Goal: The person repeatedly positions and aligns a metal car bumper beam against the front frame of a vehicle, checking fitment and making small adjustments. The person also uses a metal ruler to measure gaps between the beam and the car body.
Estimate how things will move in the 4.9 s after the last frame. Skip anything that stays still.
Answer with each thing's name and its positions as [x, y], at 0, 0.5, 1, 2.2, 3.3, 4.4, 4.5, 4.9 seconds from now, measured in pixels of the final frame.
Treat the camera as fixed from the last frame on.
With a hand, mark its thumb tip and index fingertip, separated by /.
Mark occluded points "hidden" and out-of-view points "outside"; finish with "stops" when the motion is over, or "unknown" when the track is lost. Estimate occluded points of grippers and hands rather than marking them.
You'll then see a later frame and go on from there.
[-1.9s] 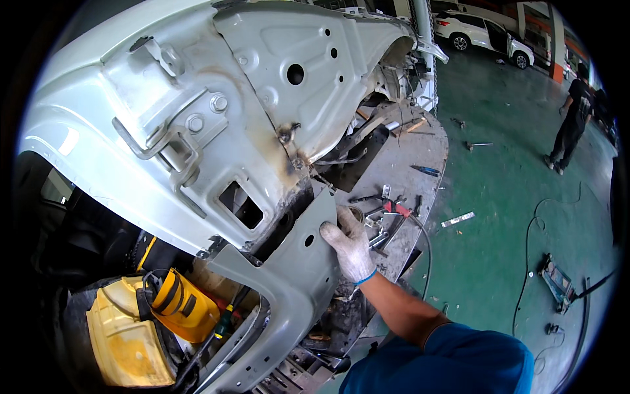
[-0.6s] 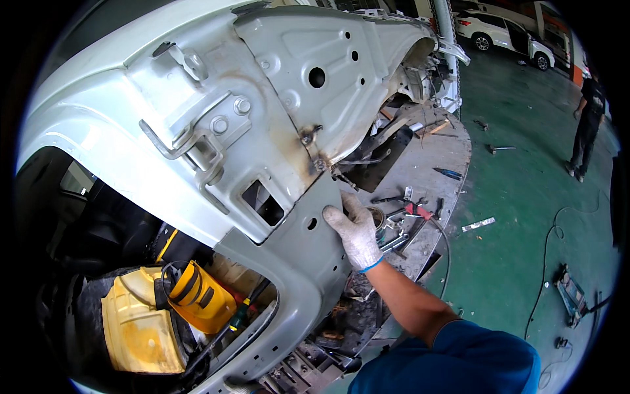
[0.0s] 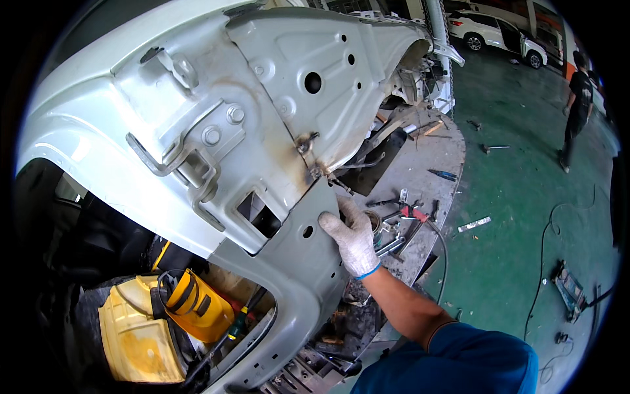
long curved grey metal sill panel: [285, 333] [288, 335] [290, 331] [287, 337] [278, 356] [280, 365] stops
left hand: [223, 378]/[226, 373] [227, 386]/[234, 381] [227, 386]/[231, 380] [232, 380]/[238, 384] outside outside stops
right hand: [321, 217]/[324, 198] [341, 202]/[338, 189] [331, 206]/[329, 192] [346, 193]/[338, 180] [355, 178]/[347, 167] [351, 174]/[339, 165] [348, 175]/[336, 167] [352, 172]/[342, 165]

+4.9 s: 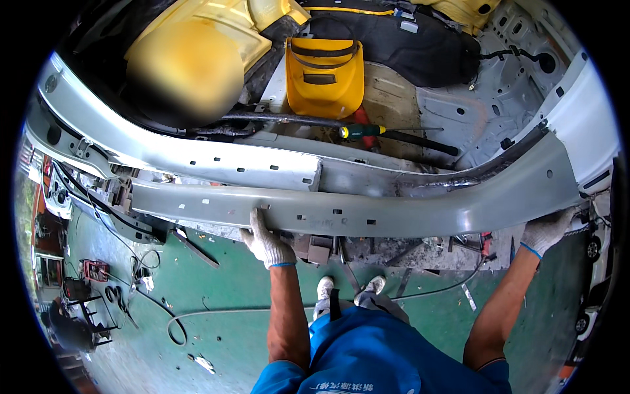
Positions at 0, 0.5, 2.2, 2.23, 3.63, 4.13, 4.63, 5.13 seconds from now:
long curved grey metal sill panel: [379, 215] [379, 204] [381, 219] [381, 219] [375, 236] [393, 243] [394, 316] [366, 350]
left hand: [254, 211]/[243, 212] [256, 190]/[243, 195] [264, 204]/[245, 212] [264, 203]/[245, 211] [252, 227]/[239, 228] [245, 239]/[233, 234] [265, 287]/[243, 277] [247, 345]/[222, 333]
right hand: [574, 206]/[564, 187] [573, 206]/[564, 191] [581, 220]/[573, 200] [581, 220]/[572, 200] [581, 229]/[572, 206] [584, 224]/[572, 195] [535, 317]/[533, 294] [535, 301]/[528, 278]

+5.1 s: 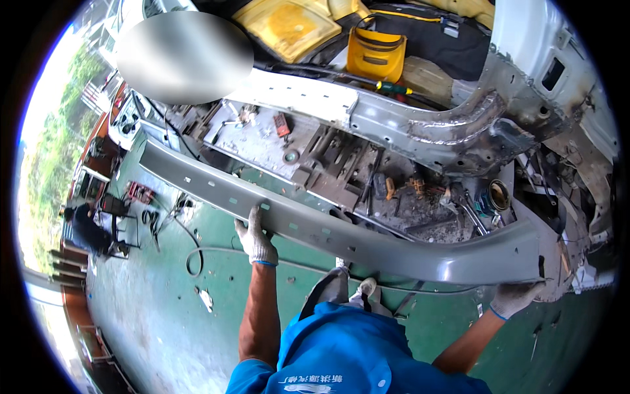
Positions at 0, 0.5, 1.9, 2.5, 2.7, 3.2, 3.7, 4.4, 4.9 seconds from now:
long curved grey metal sill panel: [352, 243] [364, 247] [362, 196] [394, 145] [394, 139] [386, 138] [385, 143] [397, 128] [406, 122]
left hand: [257, 208]/[241, 209] [276, 227]/[257, 216] [307, 176]/[292, 173] [330, 131]/[314, 130] [331, 128]/[315, 127] [327, 129]/[316, 127] [318, 138]/[311, 134] [331, 124]/[324, 121] [324, 127]/[331, 128]
right hand: [544, 285]/[539, 262] [569, 287]/[568, 257] [563, 260]/[566, 244] [573, 210]/[572, 198] [574, 208]/[573, 196] [577, 206]/[576, 195] [575, 212]/[573, 201] [582, 201]/[581, 188] [576, 181]/[575, 172]

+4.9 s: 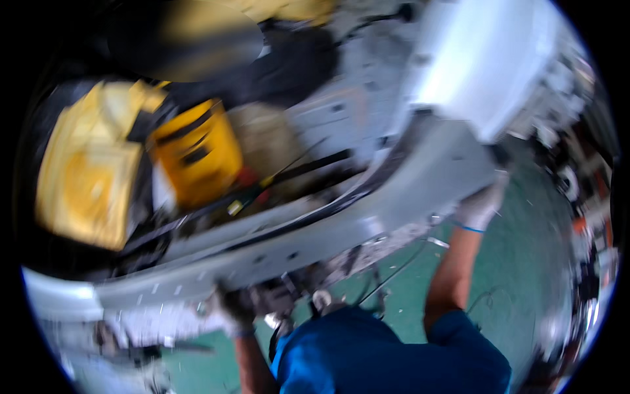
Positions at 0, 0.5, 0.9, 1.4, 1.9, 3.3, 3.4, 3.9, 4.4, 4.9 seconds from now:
long curved grey metal sill panel: [310, 241] [322, 240] [299, 244] [288, 255] [292, 259] [317, 236] [319, 237] [306, 243] [318, 236] [310, 240]
left hand: [218, 286]/[221, 275] [206, 287]/[215, 272] [207, 291]/[207, 281] [220, 288]/[204, 288] [224, 299]/[214, 299] [204, 280]/[205, 277] [206, 278]/[210, 272] [210, 272]/[218, 262] [206, 274]/[210, 266] [210, 282]/[206, 285]
right hand: [505, 170]/[493, 152] [457, 176]/[487, 161] [462, 164]/[490, 153] [477, 156]/[488, 144] [475, 159]/[486, 143] [460, 162]/[483, 147] [461, 164]/[484, 152] [454, 165]/[481, 156] [463, 160]/[490, 149] [472, 154]/[492, 143]

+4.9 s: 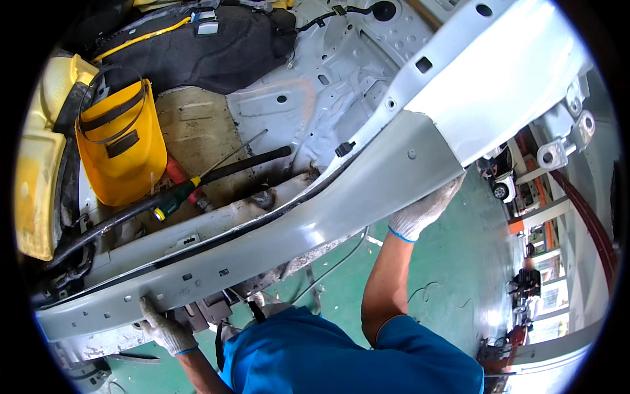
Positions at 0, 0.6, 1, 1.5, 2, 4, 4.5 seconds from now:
long curved grey metal sill panel: [246, 256] [250, 252] [240, 257] [236, 260] [228, 256] [273, 261] [272, 261]
left hand: [139, 299]/[137, 299] [139, 294]/[141, 288] [133, 306]/[133, 294] [131, 303]/[129, 300] [133, 298]/[135, 296] [201, 237]/[192, 223] [198, 234]/[188, 221]
right hand: [434, 167]/[454, 157] [422, 187]/[462, 167] [429, 191]/[459, 167] [431, 189]/[459, 167] [438, 189]/[457, 171] [425, 189]/[458, 167] [418, 174]/[458, 170]

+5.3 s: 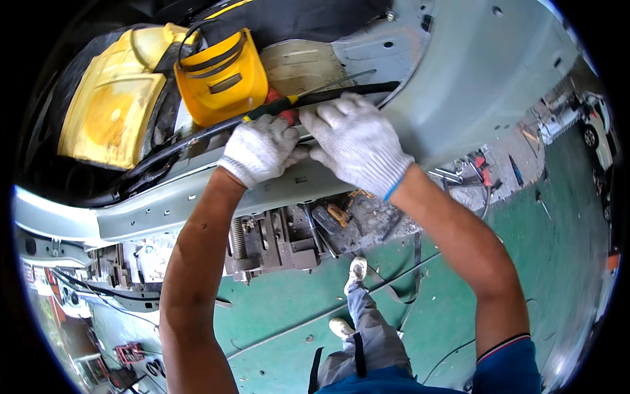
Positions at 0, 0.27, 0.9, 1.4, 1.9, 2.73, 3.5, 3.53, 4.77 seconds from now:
long curved grey metal sill panel: [320, 175] [317, 173] [305, 168] [298, 165] [286, 169] [304, 166] [310, 166] [309, 167] [315, 174]
left hand: [302, 152]/[287, 133] [312, 152]/[297, 132] [226, 189]/[209, 177] [210, 196]/[197, 179] [182, 206]/[171, 198] [197, 198]/[188, 185] [221, 177]/[208, 155] [222, 178]/[210, 159] [213, 175]/[199, 164]
right hand: [320, 146]/[320, 112] [327, 149]/[330, 129] [323, 142]/[331, 125] [320, 149]/[336, 131] [329, 149]/[338, 129] [320, 146]/[336, 130] [320, 148]/[334, 132] [320, 150]/[334, 133] [302, 156]/[322, 139]

